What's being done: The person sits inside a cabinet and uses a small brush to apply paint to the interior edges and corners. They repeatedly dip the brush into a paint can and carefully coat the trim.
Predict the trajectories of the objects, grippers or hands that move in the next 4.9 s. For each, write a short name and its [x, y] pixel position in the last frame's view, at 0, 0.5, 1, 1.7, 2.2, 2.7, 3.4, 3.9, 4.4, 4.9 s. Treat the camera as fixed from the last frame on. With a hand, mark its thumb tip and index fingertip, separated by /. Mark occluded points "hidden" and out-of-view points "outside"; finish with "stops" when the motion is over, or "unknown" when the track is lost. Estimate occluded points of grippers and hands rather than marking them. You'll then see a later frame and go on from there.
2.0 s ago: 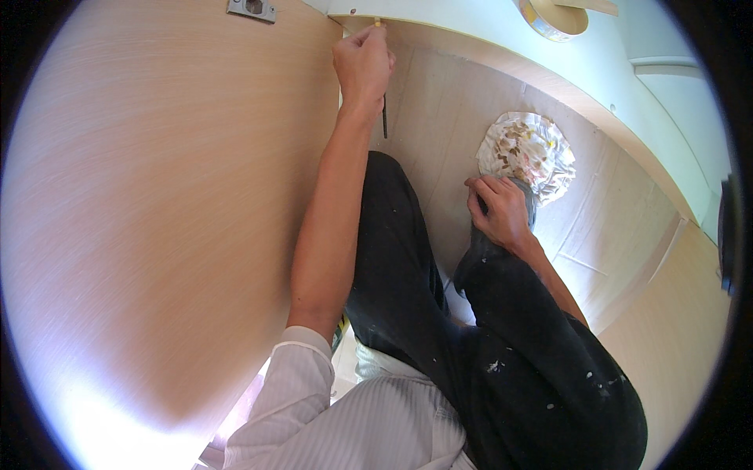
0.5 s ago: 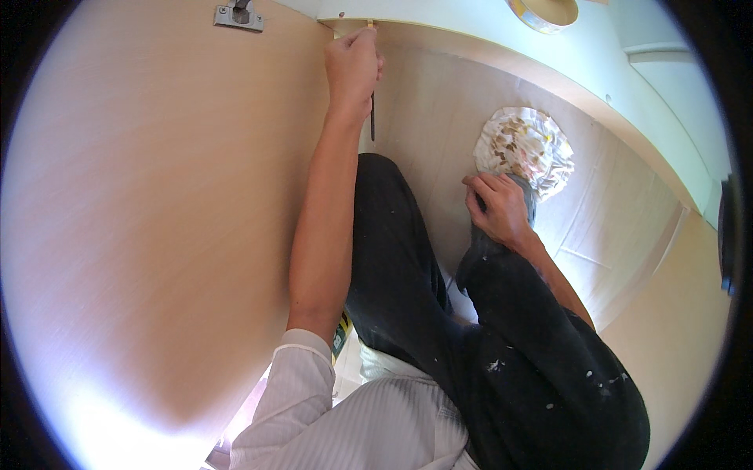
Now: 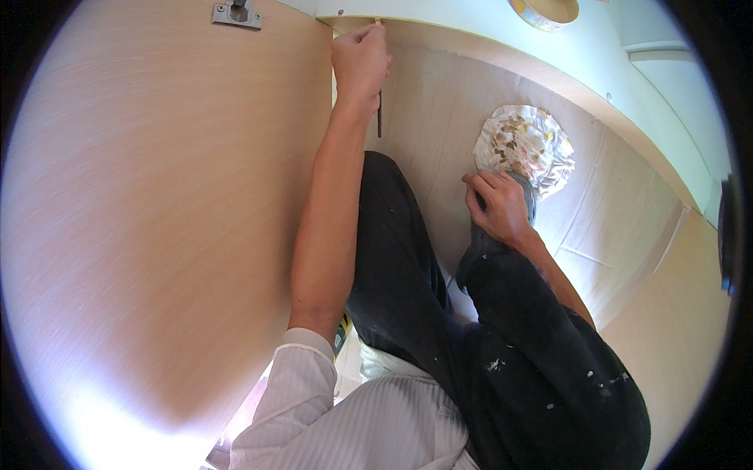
small black-handled paintbrush: [379, 79] [389, 80] [389, 81] [380, 80] [387, 80] [389, 79] [398, 78] [415, 82] [419, 80] [429, 83]
left hand: [382, 26]/[390, 36] [393, 28]/[397, 31] [388, 29]/[399, 42] [383, 27]/[387, 41] [387, 26]/[394, 38] [387, 27]/[388, 30] [387, 29]/[389, 31] [398, 30]/[403, 33] [399, 29]/[410, 38] [412, 31]/[421, 42]

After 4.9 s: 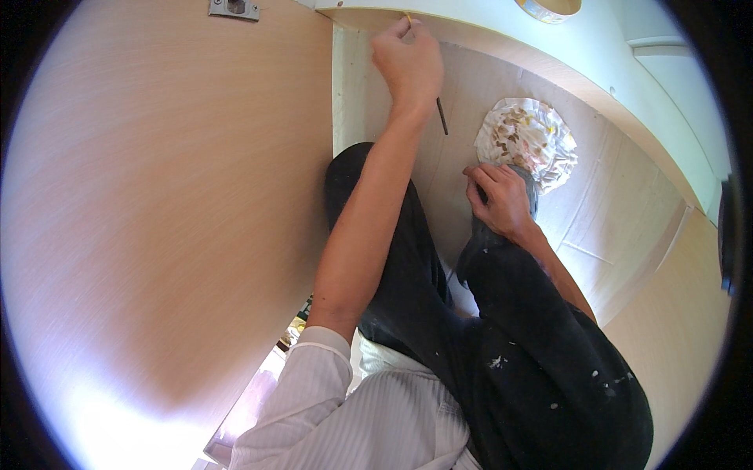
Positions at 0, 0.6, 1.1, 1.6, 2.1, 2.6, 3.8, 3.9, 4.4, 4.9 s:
small black-handled paintbrush: [431, 74] [447, 79] [460, 94] [478, 162] [638, 115] [398, 113] [420, 104] stops
left hand: [413, 22]/[423, 33] [441, 26]/[436, 23] [455, 43]/[458, 46] [455, 103]/[474, 115] [470, 112]/[487, 124] [382, 92]/[419, 102] [414, 87]/[446, 103] stops
right hand: [475, 184]/[473, 174] [476, 184]/[472, 174] [476, 183]/[471, 173] [472, 174]/[481, 146] [616, 122]/[627, 115] [453, 42]/[424, 21] outside/[367, 1] outside outside outside/[365, 0]

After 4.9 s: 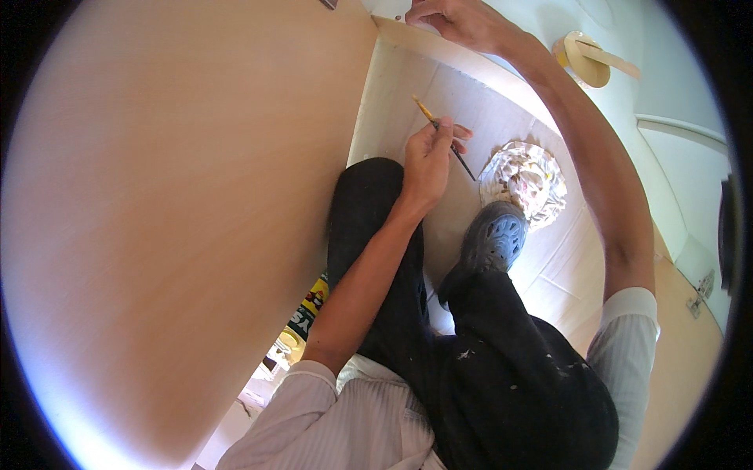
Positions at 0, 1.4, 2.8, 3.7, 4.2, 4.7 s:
small black-handled paintbrush: [446, 135] [445, 135] [439, 129] stops
right hand: [435, 24]/[416, 21] [436, 27]/[419, 24] [481, 52]/[481, 46] [483, 40]/[477, 38] stops

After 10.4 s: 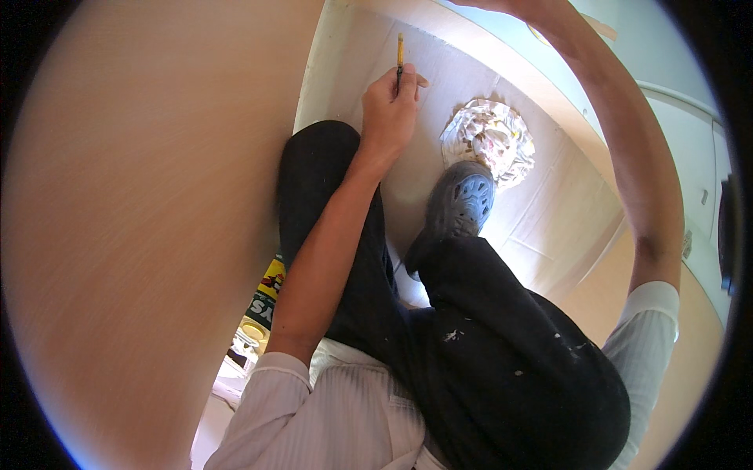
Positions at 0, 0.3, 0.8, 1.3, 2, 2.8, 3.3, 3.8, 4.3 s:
small black-handled paintbrush: [398, 82] [403, 79] [395, 84] [393, 83] [439, 133] [528, 146] [600, 71] [586, 50] [592, 84]
left hand: [412, 66]/[428, 88] [412, 65]/[427, 87] [410, 67]/[425, 87] [411, 67]/[424, 87] [426, 93]/[456, 108] [435, 113]/[437, 112] [437, 115]/[437, 112] [440, 115]/[440, 111] [434, 114]/[434, 111]
right hand: outside outside outside outside [445, 154]/[456, 125] [519, 134]/[535, 127] [588, 59]/[588, 52] [573, 41]/[573, 37] [576, 67]/[573, 60]

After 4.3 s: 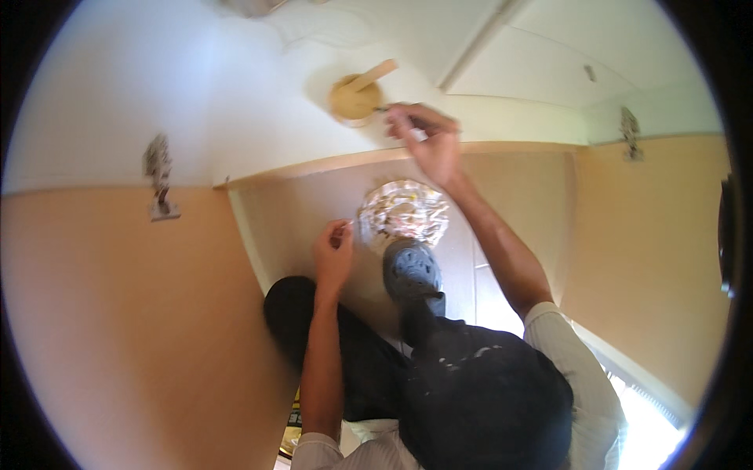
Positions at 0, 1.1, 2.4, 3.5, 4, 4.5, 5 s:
small black-handled paintbrush: [412, 115] [519, 192] [513, 184] [512, 183] stops
left hand: [347, 227]/[349, 224] [339, 240]/[335, 241] [345, 242]/[339, 239] stops
right hand: [388, 120]/[386, 114] [514, 170]/[515, 161] [511, 164]/[512, 152] [508, 162]/[509, 151] [506, 162]/[508, 151] stops

